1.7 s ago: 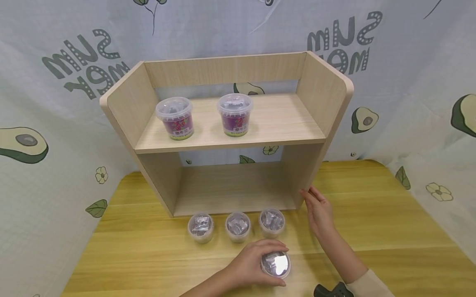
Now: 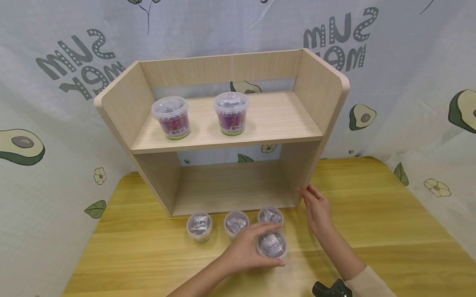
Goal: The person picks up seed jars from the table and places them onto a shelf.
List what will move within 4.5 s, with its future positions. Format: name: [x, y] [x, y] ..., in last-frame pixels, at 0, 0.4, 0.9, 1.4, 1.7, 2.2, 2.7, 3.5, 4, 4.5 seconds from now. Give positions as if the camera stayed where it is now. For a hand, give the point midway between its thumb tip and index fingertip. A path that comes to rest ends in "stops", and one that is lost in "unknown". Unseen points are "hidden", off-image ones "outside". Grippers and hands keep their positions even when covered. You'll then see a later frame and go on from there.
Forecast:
clear seed jar with purple label: [271, 246] [269, 243] [272, 228] [277, 210] [281, 199] [295, 170] [300, 134] [288, 110] stops
left hand: [293, 247] [291, 243] [294, 228] [300, 210] [303, 199] [321, 164] [325, 121] [312, 92] [311, 93] [312, 84]

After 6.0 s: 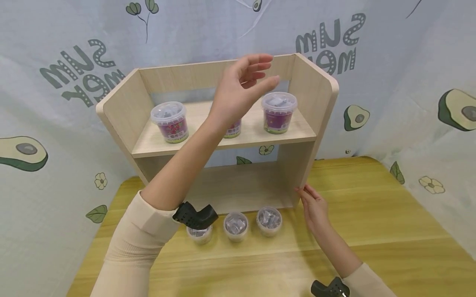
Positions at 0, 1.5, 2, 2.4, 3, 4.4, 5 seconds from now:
left hand: [284, 69] [263, 162] [243, 179] [232, 195] [213, 212] [214, 226] [214, 226]

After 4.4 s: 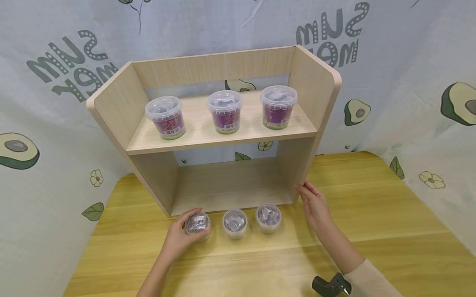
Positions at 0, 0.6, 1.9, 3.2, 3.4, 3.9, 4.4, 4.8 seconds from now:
small seed jar with yellow label: [198, 226] [197, 226] [192, 216] [184, 194] stops
left hand: [213, 223] [212, 224] [206, 212] [196, 188] stops

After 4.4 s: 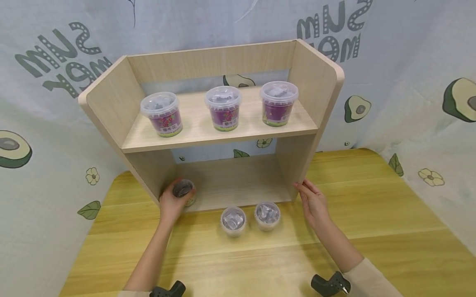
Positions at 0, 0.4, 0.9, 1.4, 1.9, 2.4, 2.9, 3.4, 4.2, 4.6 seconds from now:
left hand: [195, 185] [195, 185] [193, 178] [194, 171] [200, 177] [220, 193] [228, 199] [243, 212] [248, 218] [247, 218]

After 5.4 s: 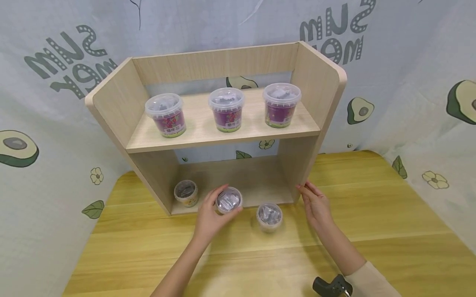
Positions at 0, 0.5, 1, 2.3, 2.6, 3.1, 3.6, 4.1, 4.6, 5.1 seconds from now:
small seed jar with yellow label: [229, 201] [228, 191] stops
left hand: [244, 198] [241, 188] [242, 183] [239, 184] [239, 184] [232, 175] [235, 176] [253, 193] [263, 199] [279, 210]

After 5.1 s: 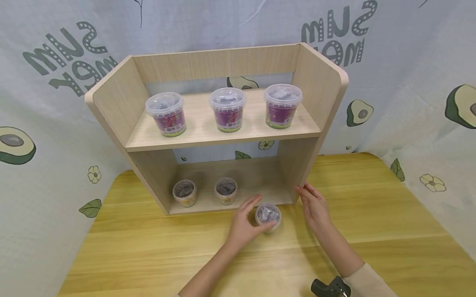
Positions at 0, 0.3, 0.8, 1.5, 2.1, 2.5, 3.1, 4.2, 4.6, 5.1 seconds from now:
small seed jar with yellow label: [269, 218] [268, 217] [268, 218] [268, 217] [268, 217] [268, 213] [268, 213] [270, 192] [267, 186] [268, 185]

